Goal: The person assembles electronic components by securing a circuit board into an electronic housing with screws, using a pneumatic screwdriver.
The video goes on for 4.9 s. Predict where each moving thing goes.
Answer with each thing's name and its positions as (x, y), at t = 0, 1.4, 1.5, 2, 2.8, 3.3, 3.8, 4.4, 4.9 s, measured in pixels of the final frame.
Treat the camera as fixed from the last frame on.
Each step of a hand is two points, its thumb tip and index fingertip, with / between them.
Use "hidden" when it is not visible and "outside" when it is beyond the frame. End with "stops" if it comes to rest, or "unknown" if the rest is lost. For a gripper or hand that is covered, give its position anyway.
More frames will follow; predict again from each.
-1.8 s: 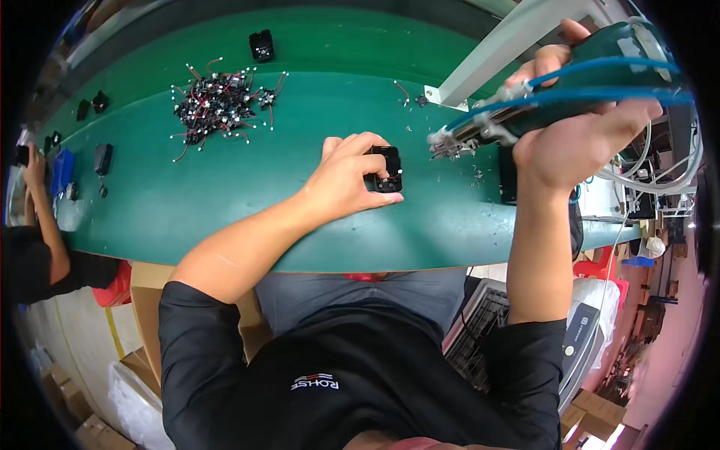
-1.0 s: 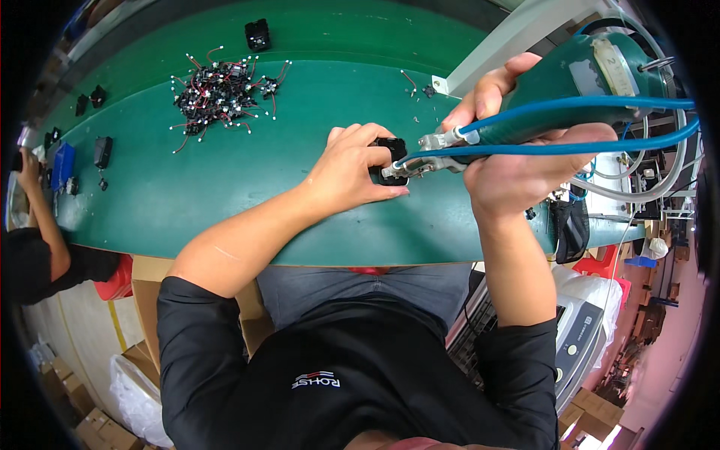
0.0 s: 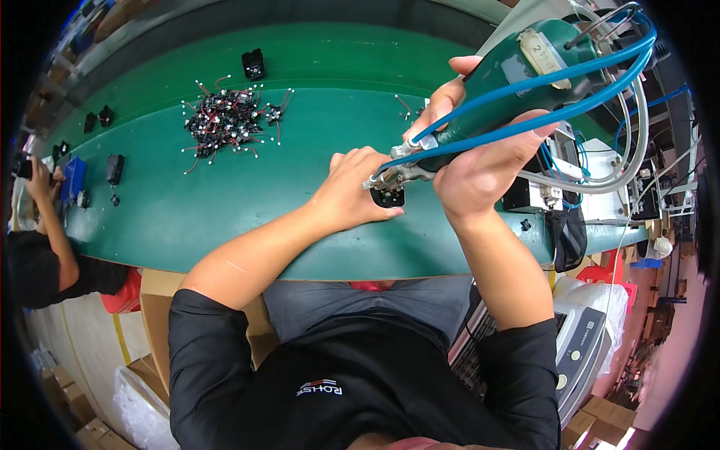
green pneumatic screwdriver: (501, 96) (586, 83) stops
black plastic housing: (387, 189) hidden hidden (293, 69) stops
black plastic housing: hidden hidden hidden hidden hidden (219, 332) (304, 151) (378, 164) (402, 211)
small circuit board with wires: hidden hidden hidden hidden (325, 106) (345, 155) (350, 177) (422, 215) (412, 224)
left hand: (395, 213)/(395, 164) (360, 90)/(345, 51) (366, 102)/(355, 60) (239, 337)/(229, 333) (283, 334)/(263, 336) (217, 334)/(214, 320) (319, 169)/(302, 124) (390, 201)/(384, 134) (403, 243)/(414, 187)
right hand: (571, 139)/(451, 61) (378, 293)/(377, 234) (381, 293)/(379, 233) (304, 159)/(292, 143) (316, 116)/(326, 95) (349, 162)/(345, 144) (355, 179)/(351, 168) (421, 227)/(423, 214) (416, 232)/(419, 223)

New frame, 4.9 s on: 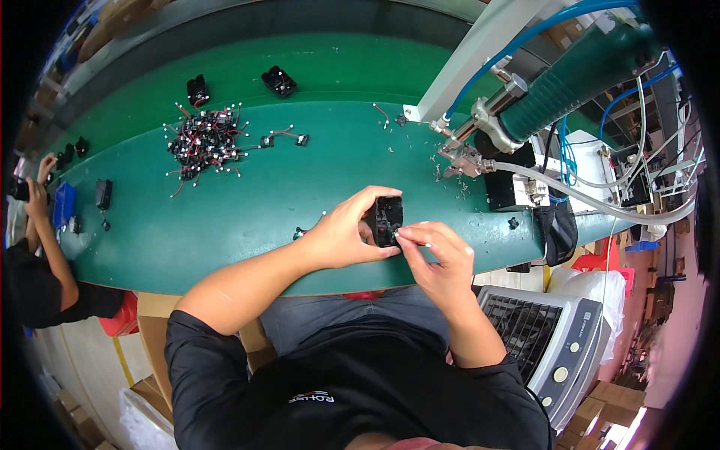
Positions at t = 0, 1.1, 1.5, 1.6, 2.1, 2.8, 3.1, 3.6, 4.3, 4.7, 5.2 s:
green pneumatic screwdriver: (557, 92) (557, 92) (557, 92) (557, 92) (557, 92) (537, 117) (525, 135) (515, 144) (552, 122) (504, 112) (490, 129)
black plastic housing: (386, 220) (374, 215) (370, 212) (367, 210) (371, 206) (375, 206) (374, 207) (373, 208) stops
small circuit board with wires: (396, 234) (372, 218) (369, 214) (369, 211) (370, 215) (374, 215) hidden hidden hidden hidden hidden
left hand: (390, 253)/(397, 196) (371, 235)/(386, 192) (368, 231)/(384, 191) (368, 230)/(380, 193) (379, 233)/(367, 212) (378, 238)/(367, 215) (381, 235)/(372, 208) (382, 237)/(368, 214) (380, 235)/(368, 211) (381, 234)/(379, 183) (381, 238)/(378, 186)
right hand: (401, 242)/(403, 233) (381, 228)/(380, 221) (373, 222)/(375, 217) (374, 220)/(378, 216) (446, 208)/(464, 185) (633, 149)/(517, 46) (589, 189)/(476, 84) (564, 198)/(458, 96) (619, 176)/(517, 57) (542, 166)/(449, 79) (510, 183)/(428, 106)

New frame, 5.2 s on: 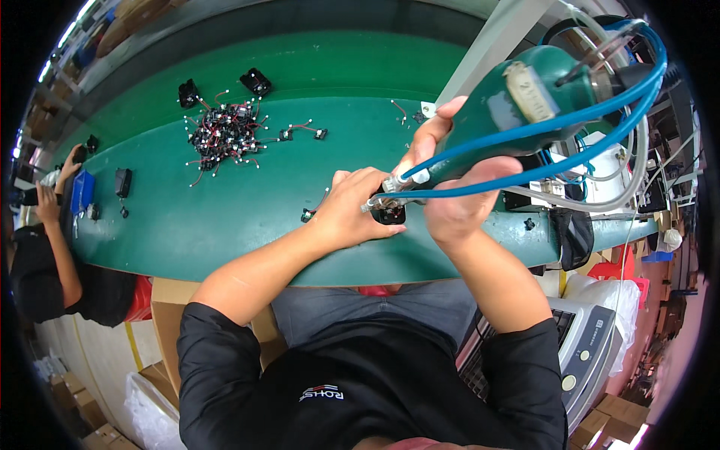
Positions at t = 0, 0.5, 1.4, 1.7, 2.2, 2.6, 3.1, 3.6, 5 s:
green pneumatic screwdriver: (501, 121) (622, 87) (543, 64) stops
black plastic housing: (388, 207) (367, 150) (269, 82) stops
black plastic housing: hidden hidden hidden (250, 344) (253, 343) (255, 342) (236, 327) (275, 325) (398, 197)
small circuit board with wires: (308, 214) (308, 214) (313, 216) (328, 201) (339, 204) (331, 252) (329, 309) (300, 297) (392, 205)
left hand: (397, 232)/(396, 181) (354, 138)/(375, 139) (199, 254)/(194, 247) (238, 366)/(234, 365) (270, 344)/(251, 344) (272, 337)/(256, 338) (249, 330)/(230, 322) (304, 310)/(277, 302) (390, 227)/(404, 164)
right hand: (520, 173)/(442, 101) (667, 87)/(600, 28) (328, 218)/(318, 210) (330, 200)/(330, 196) (346, 201)/(340, 197) (339, 251)/(335, 247) (322, 314)/(319, 310) (304, 306)/(304, 299) (393, 223)/(409, 195)

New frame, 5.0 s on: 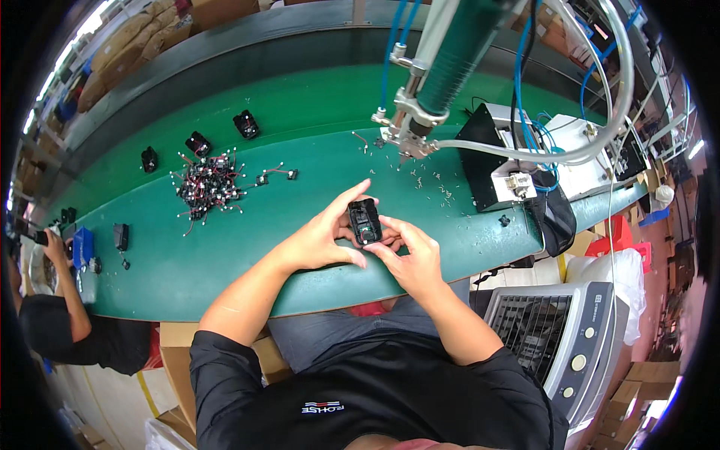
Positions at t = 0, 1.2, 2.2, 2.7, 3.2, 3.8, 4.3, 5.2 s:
green pneumatic screwdriver: (452, 62) (476, 69) (458, 134) (470, 142) (477, 103) (427, 125) (419, 116) (528, 61)
black plastic housing: (364, 222) (355, 215) (362, 221) (360, 220) (362, 221) (358, 226) (357, 223) (249, 123)
small circuit board with wires: (366, 229) (358, 217) hidden hidden hidden hidden hidden hidden
left hand: (366, 250)/(370, 190) (367, 230)/(368, 205) (374, 249)/(362, 232) (374, 247)/(363, 231) (371, 245)/(363, 194) (374, 244)/(368, 201) (369, 243)/(365, 197) (273, 123)/(261, 87)
right hand: (370, 246)/(379, 217) (546, 37)/(464, 20) (544, 172)/(412, 100) (532, 179)/(406, 115) (611, 156)/(433, 33) (488, 166)/(377, 109) (462, 157)/(372, 111) (367, 214)/(390, 185)

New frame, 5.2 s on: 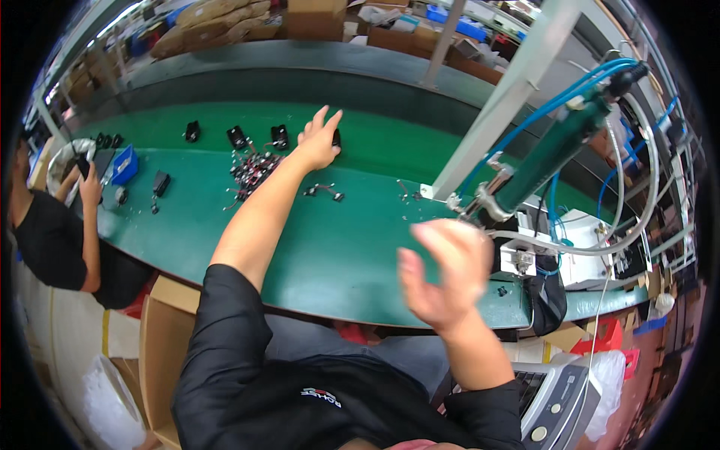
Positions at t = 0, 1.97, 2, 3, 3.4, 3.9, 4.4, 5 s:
green pneumatic screwdriver: (548, 155) (548, 155) (548, 155) (548, 155) (548, 155) (548, 155) (523, 167) (482, 194)
black plastic housing: hidden (201, 342) (202, 330) (384, 264) (382, 260) (381, 252) stops
small circuit board with wires: (338, 197) (345, 209) (340, 213) (386, 272) (383, 263) (379, 256) (379, 258) hidden
left hand: (337, 148)/(338, 114) (182, 347)/(196, 329) (184, 336)/(199, 317) (383, 274)/(398, 250) (378, 280)/(398, 245) (381, 276)/(388, 238) (380, 281)/(376, 257) (382, 282)/(375, 261)
right hand: (403, 239)/(429, 220) (361, 204)/(360, 201) (353, 207)/(352, 204) (386, 283)/(390, 277) (384, 273)/(386, 267) (387, 269)/(384, 254) (566, 134)/(530, 112) (519, 224)/(452, 163)

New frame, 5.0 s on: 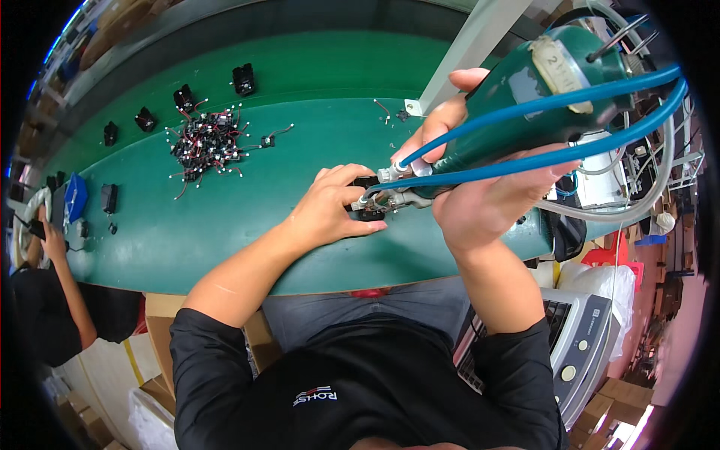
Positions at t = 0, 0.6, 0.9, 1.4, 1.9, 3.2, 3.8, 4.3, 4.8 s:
green pneumatic screwdriver: (512, 118) (501, 125) (499, 129) (495, 89) (479, 108) hidden hidden (567, 74) (567, 74)
black plastic housing: (368, 199) (368, 199) (369, 197) (367, 200) (368, 203) (283, 74) stops
small circuit board with wires: (268, 142) (268, 142) (268, 142) (268, 142) (268, 142) hidden (315, 136) (298, 152) (307, 168)
left hand: (378, 230)/(364, 206) (379, 231)/(363, 210) (380, 227)/(366, 205) (378, 229)/(373, 177) (379, 229)/(373, 180) (207, 329)/(202, 326) (282, 373)/(273, 369) (306, 351)/(294, 349) (265, 342)/(260, 339)
right hand: (589, 181)/(454, 71) (577, 184)/(432, 84) (561, 183)/(425, 97) (586, 146)/(436, 54) (536, 165)/(410, 83) (300, 122)/(281, 119) (331, 129)/(324, 122) (321, 140)/(321, 137) (312, 162)/(312, 159)

